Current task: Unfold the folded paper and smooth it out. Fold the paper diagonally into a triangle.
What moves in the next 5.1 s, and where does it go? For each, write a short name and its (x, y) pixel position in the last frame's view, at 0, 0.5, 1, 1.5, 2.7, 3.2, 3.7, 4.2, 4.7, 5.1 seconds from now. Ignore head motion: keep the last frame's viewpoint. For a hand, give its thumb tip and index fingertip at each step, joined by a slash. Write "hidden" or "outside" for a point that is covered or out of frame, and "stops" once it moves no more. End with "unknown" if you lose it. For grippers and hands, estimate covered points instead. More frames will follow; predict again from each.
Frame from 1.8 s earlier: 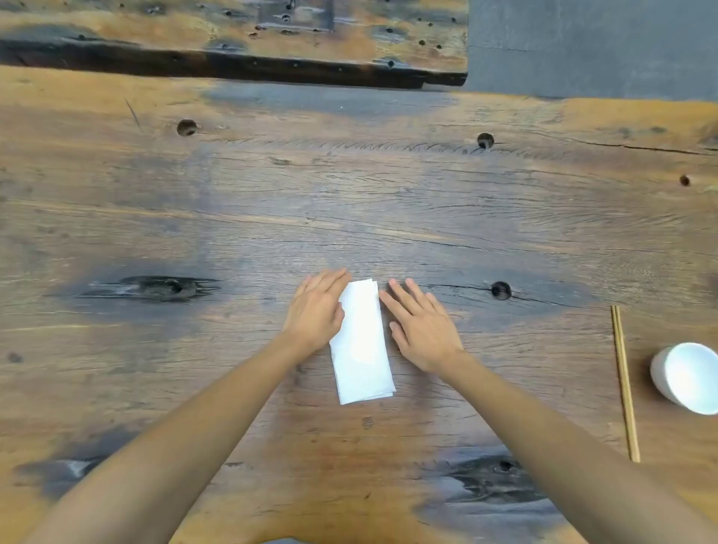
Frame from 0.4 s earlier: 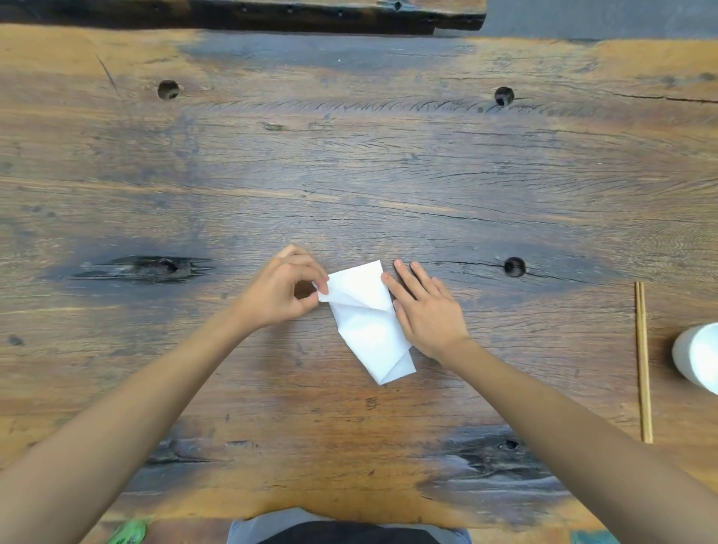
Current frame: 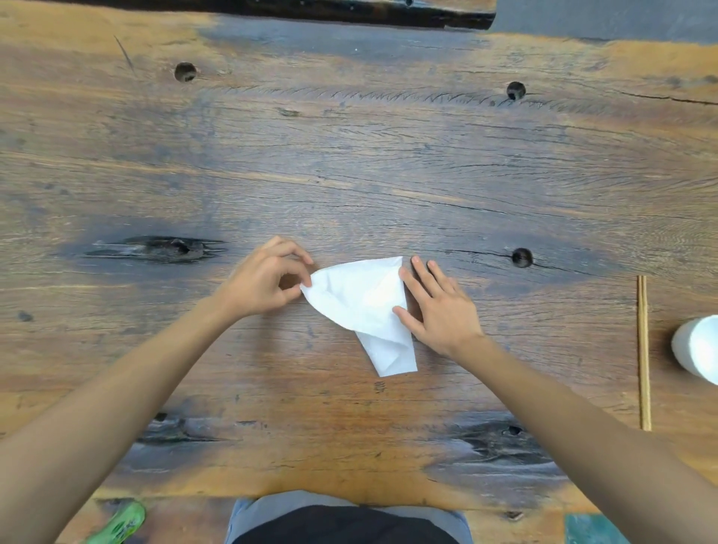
white paper napkin: (368, 305) (358, 321) (357, 306) (357, 306) (357, 306) (357, 306) (357, 306) (357, 306) (362, 308) (397, 332)
left hand: (301, 291)/(305, 290) (304, 298)/(314, 285) (358, 325)/(343, 279) (348, 301)/(335, 259) (346, 312)/(341, 275) (337, 317)/(329, 277) (297, 277)/(291, 252) (317, 256)/(315, 244) (327, 259)/(325, 253) (382, 324)/(382, 319)
right hand: (397, 306)/(407, 268) (410, 307)/(425, 273) (374, 309)/(386, 272) (372, 301)/(390, 263) (372, 313)/(385, 278) (371, 315)/(383, 279) (388, 330)/(398, 292) (420, 380)/(421, 352) stops

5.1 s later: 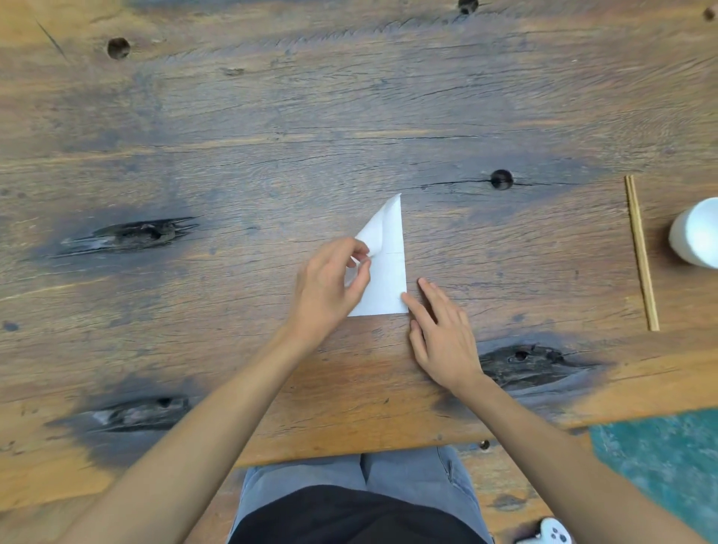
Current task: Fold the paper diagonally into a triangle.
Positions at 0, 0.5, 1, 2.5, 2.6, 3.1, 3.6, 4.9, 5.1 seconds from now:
white paper napkin: (380, 269) (374, 264) (375, 265) (368, 283) stops
left hand: (363, 263)/(361, 258) (394, 306)/(395, 293) (393, 314)/(394, 308) (405, 233)/(405, 197) (407, 227)/(406, 192) (385, 298)/(391, 260) (334, 312)/(344, 270) (353, 312)/(359, 268) (352, 312)/(359, 268)
right hand: (418, 324)/(409, 297) (432, 331)/(432, 303) (429, 334)/(420, 311) (425, 333)/(410, 307) stops

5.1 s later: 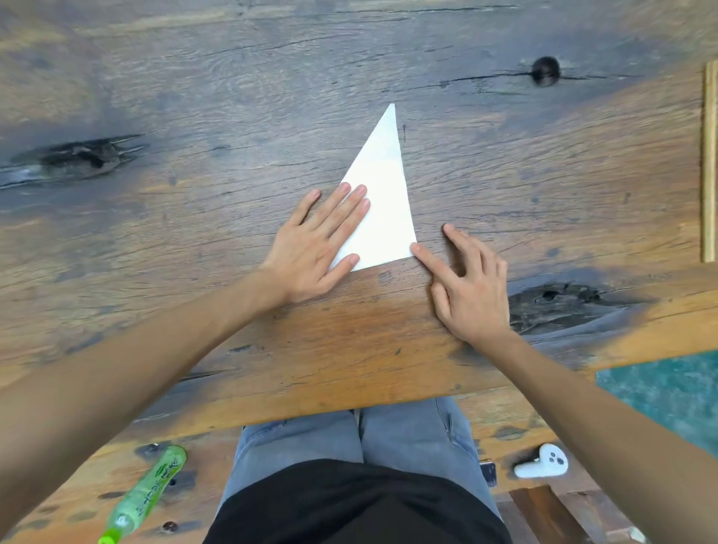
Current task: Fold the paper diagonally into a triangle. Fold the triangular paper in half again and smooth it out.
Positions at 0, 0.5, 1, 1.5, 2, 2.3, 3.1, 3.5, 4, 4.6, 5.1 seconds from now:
white paper napkin: (372, 211) (372, 211) (372, 211) (372, 211) (373, 212) (385, 191) (364, 188) (368, 195) (368, 196) (373, 199) (373, 199)
left hand: (355, 252)/(361, 198) (412, 170)/(412, 115) (380, 158)/(369, 102) (338, 259)/(337, 210) (346, 258)/(341, 210) (358, 240)/(353, 193) (330, 246)/(310, 198) (327, 247)/(312, 213) (323, 246)/(312, 213) (346, 201)/(342, 166) (376, 212)/(366, 162)
right hand: (441, 275)/(421, 241) (440, 275)/(421, 241) (441, 274)/(424, 239) (399, 159)/(392, 115) (392, 155)/(372, 132) (396, 128)/(381, 105) (359, 227)/(342, 208) (336, 239)/(329, 222) (340, 244)/(330, 238) (371, 207)/(364, 182) (398, 207)/(396, 162)

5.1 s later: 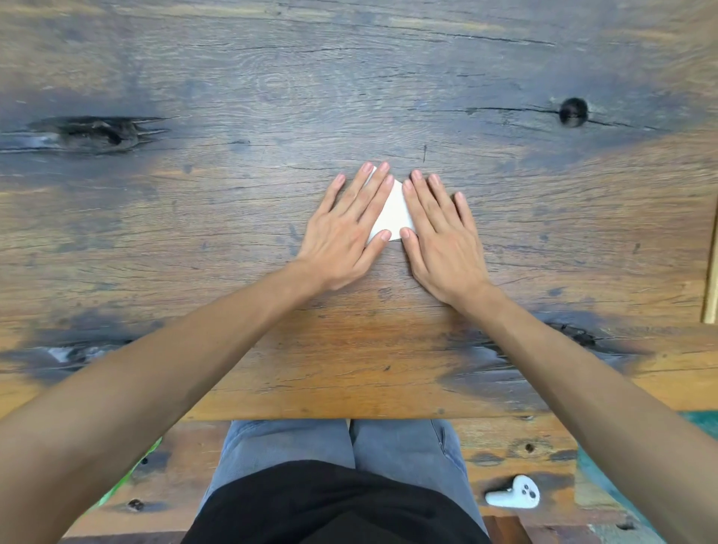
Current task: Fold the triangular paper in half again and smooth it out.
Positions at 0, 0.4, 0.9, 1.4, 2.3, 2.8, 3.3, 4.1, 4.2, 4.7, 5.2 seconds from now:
left hand: (386, 228)/(382, 177) (387, 231)/(383, 175) (388, 235)/(377, 173) (354, 242)/(340, 183) (379, 224)/(372, 170) (394, 236)/(370, 169) (374, 223)/(363, 169) (384, 230)/(363, 170) (384, 230)/(363, 171) (384, 231)/(364, 170) (382, 214)/(354, 153)
right hand: (408, 226)/(413, 180) (445, 216)/(455, 172) (395, 229)/(399, 181) (422, 220)/(427, 173) (393, 200)/(387, 151) (389, 199)/(387, 146) (394, 217)/(382, 167) (391, 227)/(384, 165) (390, 228)/(383, 166) (391, 227)/(383, 166) (401, 200)/(405, 140)

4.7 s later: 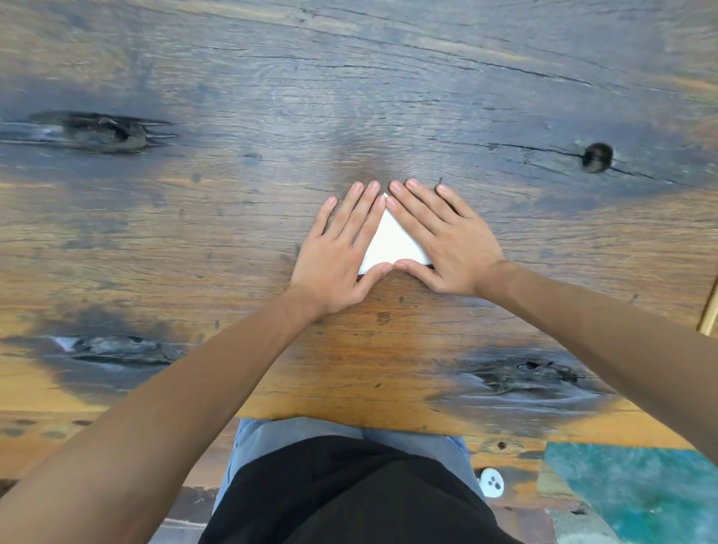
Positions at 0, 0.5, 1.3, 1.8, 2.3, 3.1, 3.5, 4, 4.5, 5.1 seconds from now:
white paper napkin: (390, 240) (390, 240) (384, 239) (389, 243) (412, 249) (423, 280) (471, 298) (583, 306) (636, 304) (651, 288)
left hand: (390, 258)/(376, 195) (390, 250)/(368, 183) (346, 233)/(342, 249) (375, 244)/(368, 216) (382, 252)/(380, 251) (381, 281)/(385, 278) (415, 303)/(421, 289) (527, 295)/(532, 285) (613, 270)/(610, 256) (657, 227)/(651, 216)
right hand: (397, 254)/(396, 193) (409, 236)/(421, 174) (403, 241)/(416, 199) (405, 235)/(404, 227) (433, 242)/(441, 234) (468, 293)/(468, 283) (515, 309)/(519, 301) (620, 325)/(625, 318) (644, 333)/(648, 326) (655, 319)/(665, 321)

